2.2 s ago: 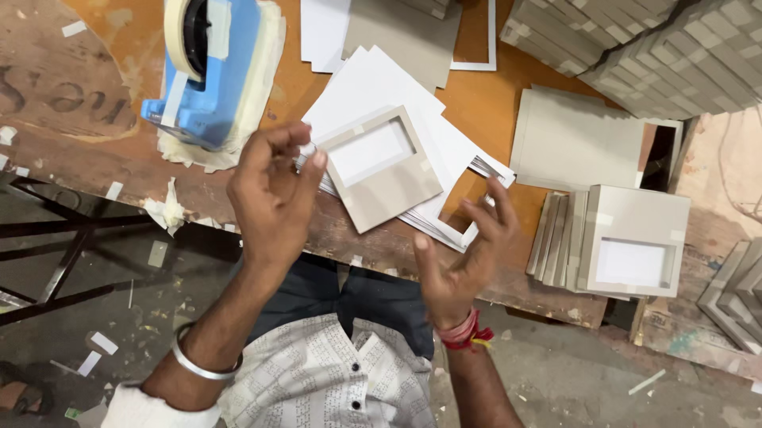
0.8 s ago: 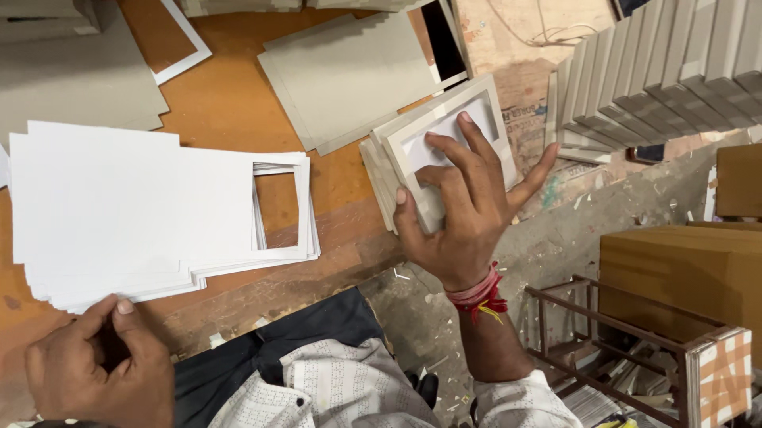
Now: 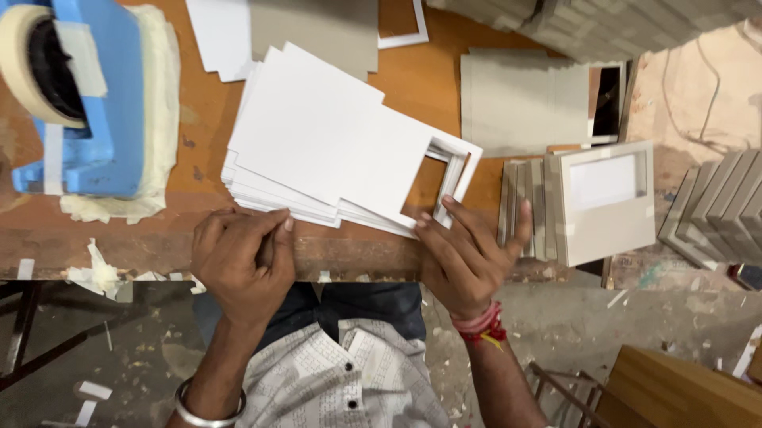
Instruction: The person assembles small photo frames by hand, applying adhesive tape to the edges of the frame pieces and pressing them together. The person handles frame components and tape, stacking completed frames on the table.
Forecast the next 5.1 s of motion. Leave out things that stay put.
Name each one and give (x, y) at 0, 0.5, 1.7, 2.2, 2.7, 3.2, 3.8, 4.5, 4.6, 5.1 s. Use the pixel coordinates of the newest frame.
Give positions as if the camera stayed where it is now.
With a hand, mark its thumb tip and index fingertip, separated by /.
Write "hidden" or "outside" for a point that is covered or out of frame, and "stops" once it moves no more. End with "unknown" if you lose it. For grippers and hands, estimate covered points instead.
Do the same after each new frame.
foldable grey and white card blank with window: (345, 149) (348, 243) (351, 265) (328, 264) (377, 183) (401, 176) (408, 165) (403, 157) stops
short strip of masking tape: hidden hidden hidden hidden hidden hidden hidden (28, 171) (30, 206) (57, 193)
left hand: (287, 221)/(282, 218) (272, 231)/(271, 201) (313, 247)/(295, 245) (304, 270)/(296, 232) (319, 289)/(309, 253) (352, 290)/(337, 272) (146, 278)/(95, 266) (26, 201)/(39, 246) outside/(1, 267) (1, 199)/outside
right hand: (429, 225)/(419, 228) (438, 314)/(512, 228) (386, 258)/(385, 235) (345, 247)/(341, 251) (332, 223)/(328, 220) (376, 258)/(354, 237) (382, 263)/(364, 244) (361, 263)/(359, 241) stops

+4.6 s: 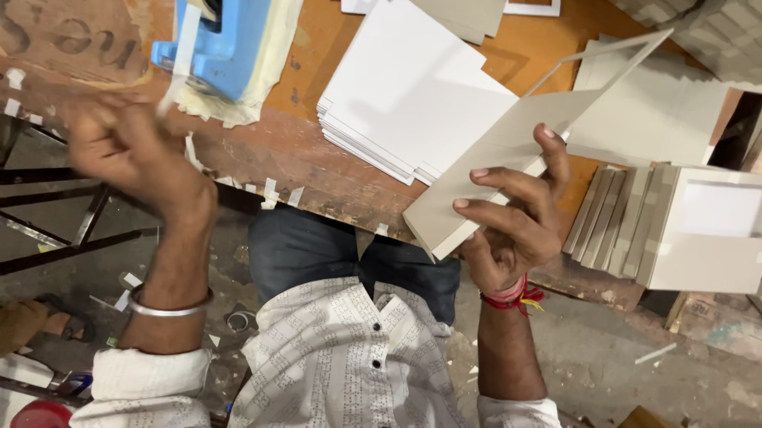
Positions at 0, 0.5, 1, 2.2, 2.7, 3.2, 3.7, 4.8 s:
foldable grey and white card blank with window: (520, 137) (515, 140) (512, 141) (515, 140) (509, 135) (499, 132) (499, 138) (510, 166)
short strip of masking tape: (171, 95) (200, 88) (208, 128) hidden (155, 144) hidden hidden (421, 227)
left hand: (137, 101)/(134, 141) (161, 77)/(132, 63) (191, 82)/(153, 48) (174, 77)/(185, 64) (157, 87)/(151, 70) (181, 158)/(152, 170) (93, 158)/(67, 160) (431, 249)/(424, 207)
right hand: (459, 229)/(457, 210) (459, 226)/(457, 212) (457, 228)/(456, 211) (454, 225)/(458, 211) (448, 219)/(452, 208) (441, 225)/(449, 212) (442, 233)/(448, 221) (435, 235)/(446, 218)

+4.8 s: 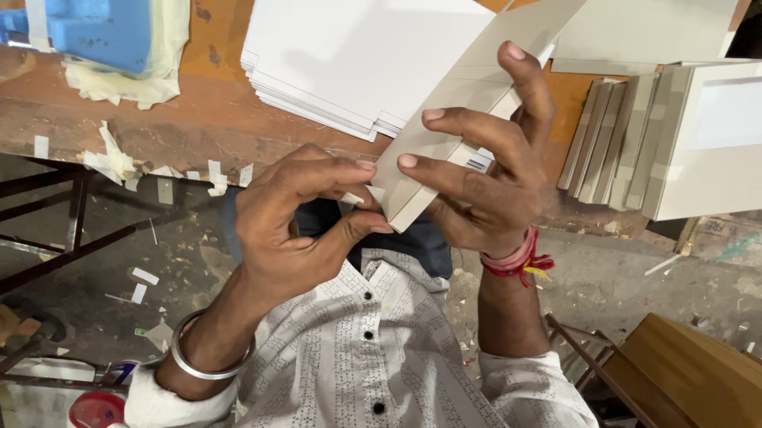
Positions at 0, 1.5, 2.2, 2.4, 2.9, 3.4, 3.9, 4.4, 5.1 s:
foldable grey and white card blank with window: (476, 89) (471, 99) (474, 96) (472, 98) (466, 102) (476, 104) (471, 104) (483, 105) (410, 142)
short strip of masking tape: (367, 196) (397, 225) (414, 217) (414, 208) (402, 226) hidden hidden hidden hidden
left hand: (386, 219)/(364, 171) (386, 220)/(214, 115) (401, 205)/(254, 78) (399, 201)/(294, 73) (379, 204)/(312, 110) (419, 197)/(363, 91) (384, 210)/(354, 112) (392, 191)/(384, 136) (371, 196)/(312, 147)
right hand: (396, 195)/(404, 173) (388, 227)/(409, 169) (402, 206)/(411, 172) (399, 211)/(405, 172) (395, 250)/(413, 173) (384, 212)/(416, 172) (386, 228)/(416, 170) (419, 253)/(441, 187) (394, 197)/(425, 196)

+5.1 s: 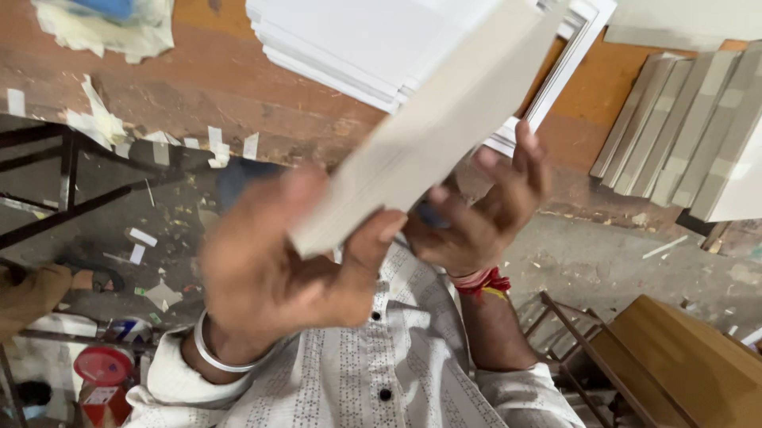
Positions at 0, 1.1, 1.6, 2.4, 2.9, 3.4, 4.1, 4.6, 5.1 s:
foldable grey and white card blank with window: (435, 119) (456, 88) (465, 90) (462, 77) (455, 79) (456, 79) (453, 71) (449, 75) (454, 80)
short strip of masking tape: hidden hidden hidden hidden (33, 76) (49, 88) hidden hidden hidden
left hand: (385, 179)/(319, 122) (407, 193)/(326, 88) (159, 107)/(97, 77) outside/(23, 103) outside/(43, 116) (18, 54)/(53, 62) (6, 76)/(27, 91) outside/(41, 92) (22, 70)/(37, 114)
right hand: (408, 178)/(442, 179) (415, 202)/(434, 152) (411, 201)/(440, 142) (396, 195)/(426, 137) (401, 190)/(434, 132) (399, 186)/(435, 131) (402, 183)/(437, 124) (398, 186)/(431, 128) (402, 191)/(437, 137)

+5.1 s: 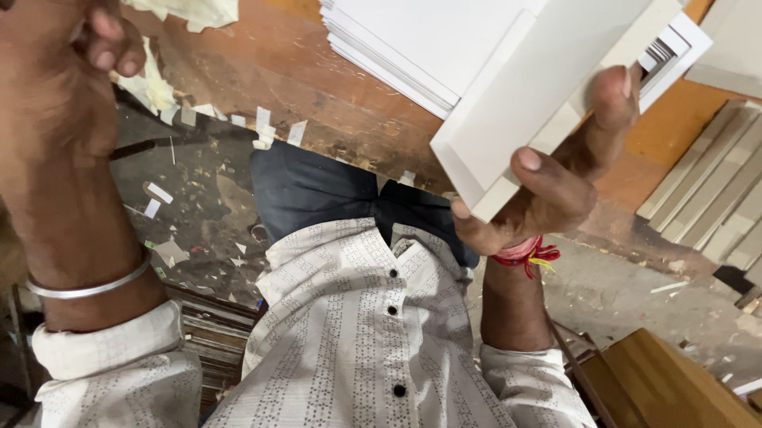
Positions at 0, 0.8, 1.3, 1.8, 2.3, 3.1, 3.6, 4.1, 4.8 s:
foldable grey and white card blank with window: (548, 95) (528, 96) (554, 73) (559, 66) (558, 72) (527, 64) (543, 67) (522, 70) (540, 68)
short strip of masking tape: hidden (409, 117) (440, 130) (464, 203) (485, 197) (460, 191) (482, 199) (471, 197) hidden
left hand: outside/(90, 48) (440, 206)/(437, 165) (456, 182)/(448, 164) (449, 203)/(431, 166) (465, 191)/(450, 161) (459, 202)/(428, 153) (465, 207)/(451, 145) (472, 181)/(466, 146) (465, 124)/(420, 39)
right hand: (461, 199)/(513, 151) (436, 208)/(493, 141) (442, 197)/(499, 138) (441, 196)/(492, 140) (436, 195)/(480, 147) (454, 188)/(467, 143) (447, 189)/(499, 141) (432, 160)/(488, 136) (480, 166)/(533, 153)

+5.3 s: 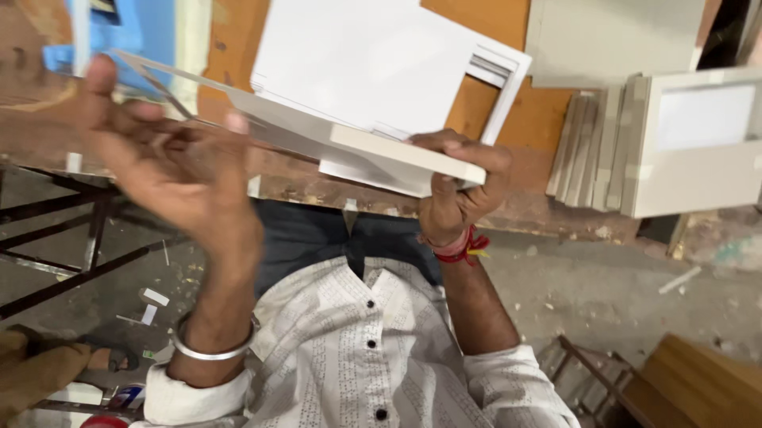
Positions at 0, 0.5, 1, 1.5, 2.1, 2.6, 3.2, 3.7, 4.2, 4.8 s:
foldable grey and white card blank with window: (327, 137) (385, 138) (372, 107) (386, 103) (350, 57) (364, 60) (368, 55) (356, 58) stops
short strip of masking tape: hidden hidden hidden hidden hidden hidden hidden (81, 22) (119, 79) (25, 82)
left hand: (247, 125)/(132, 86) (420, 220)/(398, 224) (399, 195)/(396, 181) (390, 172)/(395, 174) (367, 148)/(365, 125) (312, 113)/(249, 53) (299, 106)/(303, 101) (61, 19)/(61, 14) (61, 82)/(73, 98) (105, 91)/(31, 86)
right hand: (445, 169)/(454, 152) (433, 158)/(457, 148) (442, 192)/(451, 102) (442, 147)/(494, 91) (357, 143)/(382, 40) (373, 142)/(382, 85) (376, 142)/(382, 126) (376, 140)/(376, 121) stops

